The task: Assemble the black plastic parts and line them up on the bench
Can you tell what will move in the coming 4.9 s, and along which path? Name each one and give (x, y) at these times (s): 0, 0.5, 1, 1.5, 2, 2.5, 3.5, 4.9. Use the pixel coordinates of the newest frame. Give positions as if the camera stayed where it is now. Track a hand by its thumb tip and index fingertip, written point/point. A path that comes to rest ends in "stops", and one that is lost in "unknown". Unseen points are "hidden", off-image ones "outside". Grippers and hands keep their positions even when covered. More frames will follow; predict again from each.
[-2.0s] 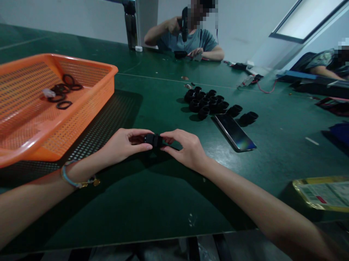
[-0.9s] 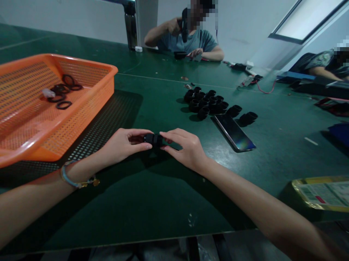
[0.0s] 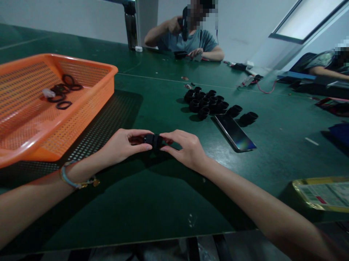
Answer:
left hand: (152, 147)/(155, 136) (152, 146)/(154, 137) (154, 149)/(156, 138) (154, 145)/(154, 137) (155, 146)/(159, 140) (156, 149)/(158, 140) (156, 150)/(160, 143) (155, 150)/(154, 141)

